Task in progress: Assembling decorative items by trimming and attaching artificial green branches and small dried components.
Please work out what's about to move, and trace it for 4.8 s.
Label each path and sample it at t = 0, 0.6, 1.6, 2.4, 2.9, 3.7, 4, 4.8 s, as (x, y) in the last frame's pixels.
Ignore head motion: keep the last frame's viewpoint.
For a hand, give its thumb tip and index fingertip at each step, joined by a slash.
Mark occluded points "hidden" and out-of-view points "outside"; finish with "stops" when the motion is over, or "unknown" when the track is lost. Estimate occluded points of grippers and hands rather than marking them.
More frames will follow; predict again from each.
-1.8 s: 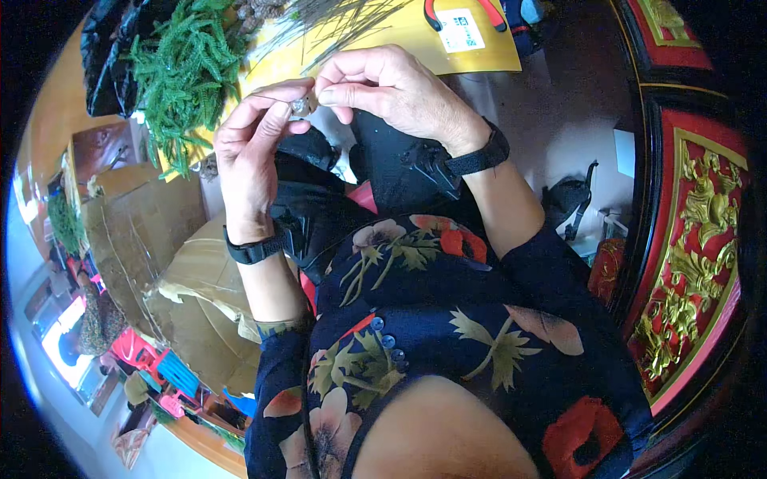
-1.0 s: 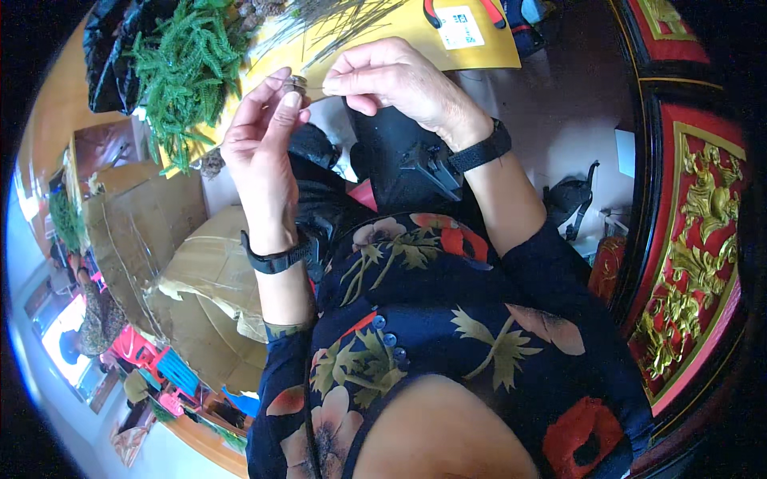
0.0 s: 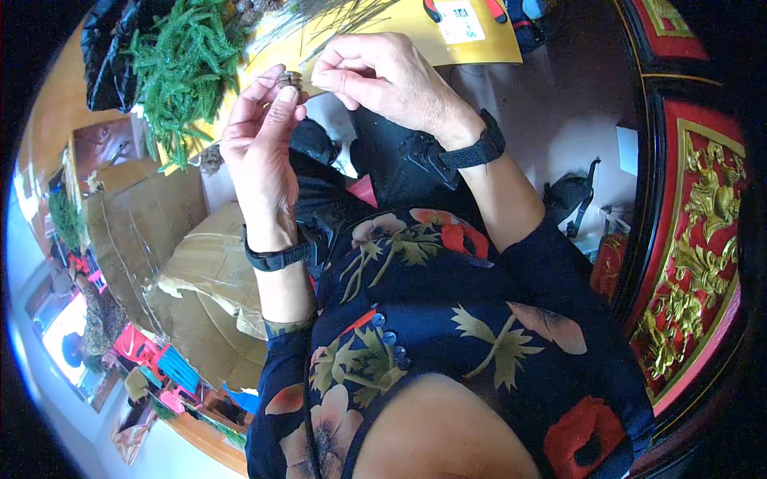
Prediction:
small brown pine cone: (290, 85) (289, 91) (281, 108) (307, 116) (306, 116) (330, 113) (315, 116) (320, 109)
thin metal wire: (300, 81) (292, 79) (289, 90) (299, 96) (309, 89) (309, 86) (309, 85) (318, 95)
left hand: (287, 90)/(277, 70) (271, 87)/(269, 71) (253, 107)/(268, 85) (281, 101)/(302, 96) (288, 102)/(294, 90) (322, 99)/(330, 91) (304, 99)/(322, 99) (308, 104)/(325, 99)
right hand: (326, 75)/(327, 81) (323, 78)/(323, 73) (318, 81)/(311, 79) (331, 80)/(328, 78) (331, 74)/(322, 62) (324, 84)/(319, 83) (327, 68)/(329, 67) (320, 87)/(327, 78)

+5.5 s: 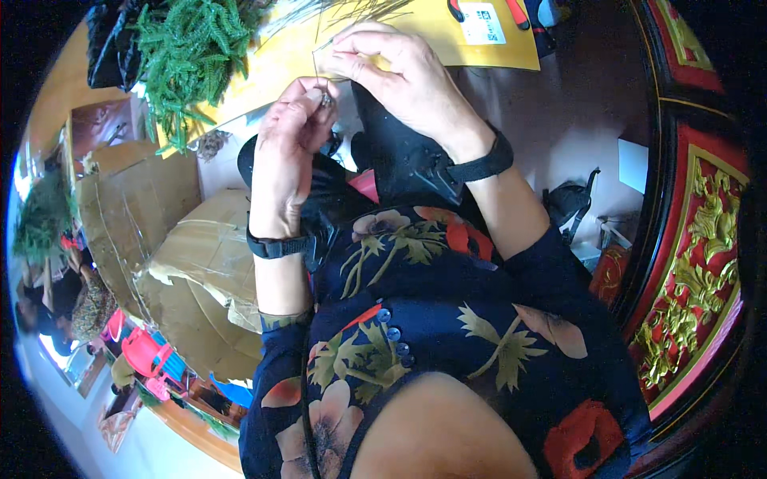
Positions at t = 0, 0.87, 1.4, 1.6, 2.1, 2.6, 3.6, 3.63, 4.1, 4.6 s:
small brown pine cone: (324, 99) (312, 112) (322, 107) (322, 106) (322, 102) (322, 98) (335, 73) (339, 72) (347, 73) (364, 75)
thin metal wire: (318, 69) (322, 92) (326, 96) (325, 88) (321, 71) (334, 84) (347, 51) (353, 51) (356, 41) hidden
left hand: (312, 89)/(331, 86) (309, 95)/(326, 103) (310, 97)/(324, 104) (323, 92)/(325, 96) (314, 86)/(324, 89) (338, 92)/(340, 98) (304, 46)/(305, 53) (302, 35)/(300, 41) outside outside
right hand: (336, 67)/(332, 58) (351, 82)/(336, 79) (344, 90)/(334, 86) (344, 78)/(338, 71) (349, 84)/(340, 67) (345, 80)/(341, 66) (351, 45)/(341, 52) (354, 44)/(344, 52) (361, 44)/(353, 55) (375, 51)/(369, 55)

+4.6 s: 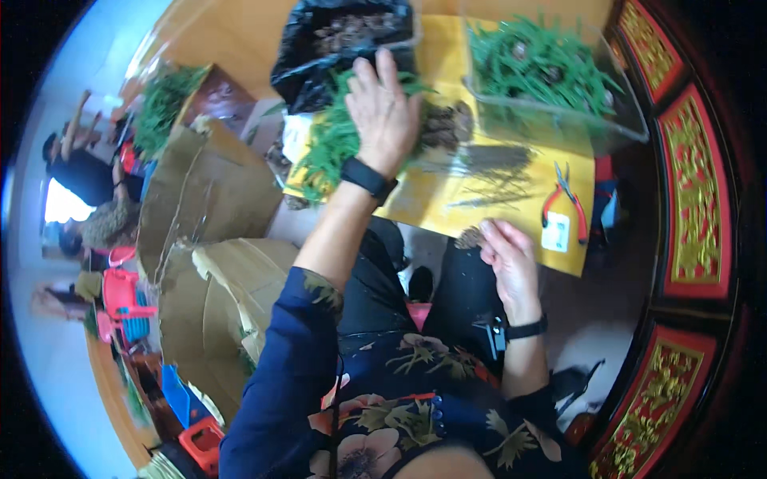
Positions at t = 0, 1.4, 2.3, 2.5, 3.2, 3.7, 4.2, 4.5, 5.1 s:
small brown pine cone: (470, 238) (469, 235) (467, 245) (468, 252) (509, 231) (430, 263) (459, 246) (463, 244) (474, 260)
green artificial pine sprig: hidden (431, 202) (442, 228) (438, 255) (429, 217) (427, 208) (435, 216) (439, 215) (432, 216)
left hand: (415, 94)/(390, 62) (409, 184)/(401, 165) (406, 215)/(404, 185) (425, 234)/(441, 225) (410, 216)/(407, 215) (412, 209)/(404, 206) (415, 223)/(417, 218) (414, 223)/(419, 217) (401, 218)/(407, 213)
right hand: (485, 226)/(479, 225) (491, 219)/(479, 217) (483, 229)/(470, 226) (483, 234)/(464, 228) (526, 217)/(507, 209) (446, 246)/(439, 246) (480, 228)/(460, 222) (487, 226)/(467, 219) (492, 243)/(488, 236)

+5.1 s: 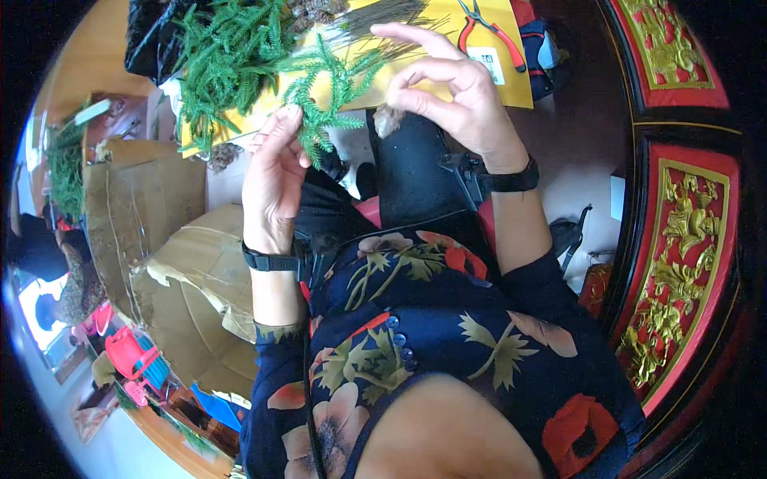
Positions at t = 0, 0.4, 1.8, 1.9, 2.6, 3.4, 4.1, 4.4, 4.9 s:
small brown pine cone: (387, 120) (374, 129) (349, 121) (349, 128) (332, 135) (327, 129) (324, 125) (332, 145) (315, 184)
thin metal wire: hidden hidden (337, 82) hidden hidden hidden hidden (310, 106) hidden
green artificial pine sprig: (324, 96) (331, 105) (334, 138) (333, 140) (319, 133) (325, 95) (315, 100) (338, 149) (333, 189)
left hand: (288, 114)/(295, 106) (310, 119)/(321, 124) (294, 107)/(295, 96) (297, 106)/(300, 99) (304, 114)/(309, 99) (309, 114)/(307, 107) (313, 114)/(306, 103) (315, 125)/(320, 115) (307, 145)/(324, 136)
right hand: (399, 91)/(392, 87) (379, 108)/(380, 107) (355, 94)/(358, 91) (355, 103)/(365, 97) (336, 114)/(347, 103) (342, 123)/(333, 110) (341, 131)/(340, 103) (325, 96)/(324, 90) (324, 125)/(316, 120)

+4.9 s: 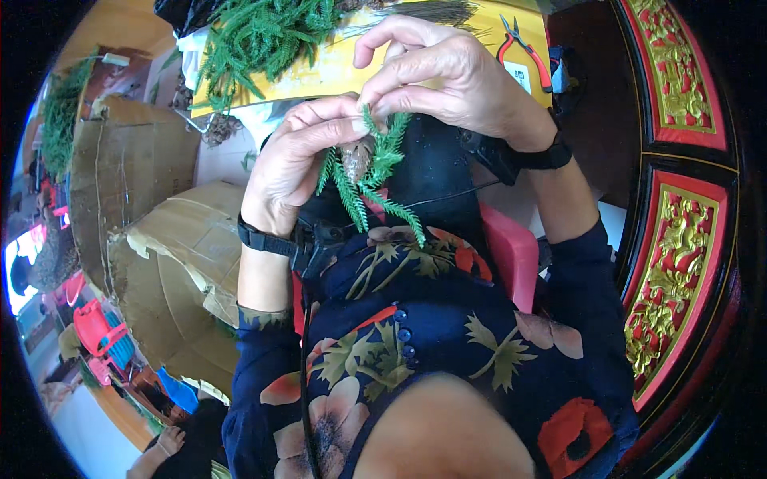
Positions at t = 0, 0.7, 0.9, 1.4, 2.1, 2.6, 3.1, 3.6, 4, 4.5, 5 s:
small brown pine cone: (356, 159) (357, 146) (354, 136) (346, 158) (331, 160) (330, 147) (329, 137) (316, 149) (337, 140) (362, 130) (365, 136)
green artificial pine sprig: (374, 168) (368, 164) (372, 132) (356, 172) (353, 170) (351, 162) (348, 153) (337, 161) (384, 128) (377, 135) (380, 142)
red-handled pliers: (519, 47) (519, 47) (519, 47) (519, 47) (519, 47) (519, 47) (519, 47) (519, 47) (519, 47) (517, 47) (426, 93)
left hand: (353, 118)/(371, 114) (366, 118)/(371, 121) (353, 109)/(353, 107) (350, 124)/(366, 125) (338, 115)/(360, 122) (333, 110)/(353, 111) (333, 95)/(355, 95) (321, 107)/(341, 102) (364, 109)/(356, 106) (356, 96)/(361, 88) (352, 97)/(362, 94)
right hand: (381, 101)/(374, 94) (384, 100)/(377, 93) (388, 99)/(380, 86) (378, 107)/(359, 88) (379, 107)/(369, 86) (377, 98)/(363, 79) (373, 70)/(362, 65) (374, 94)/(361, 85) (386, 101)/(385, 95) (496, 63)/(530, 59) (440, 104)/(440, 90)

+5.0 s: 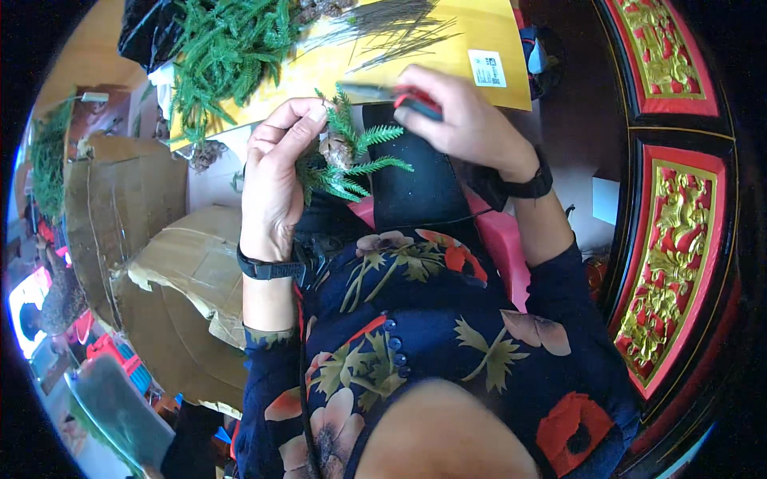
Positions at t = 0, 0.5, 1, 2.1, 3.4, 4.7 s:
small brown pine cone: (336, 150) (334, 168) (331, 147) (314, 145) hidden hidden
green artificial pine sprig: (351, 153) (351, 174) (344, 157) (324, 164) (299, 153) (298, 156)
red-handled pliers: (393, 96) (376, 111) (379, 92) (361, 113) (319, 102) (330, 116)
left hand: (317, 113)/(327, 108) (318, 121)/(331, 122) (322, 114)/(328, 105) (301, 117)/(307, 110) (277, 119)/(286, 112) (278, 124)/(278, 121)
right hand: (409, 104)/(408, 90) (393, 125)/(381, 105) (388, 103)/(394, 86) (373, 126)/(383, 112) (354, 97)/(351, 80) (355, 138)/(346, 115)

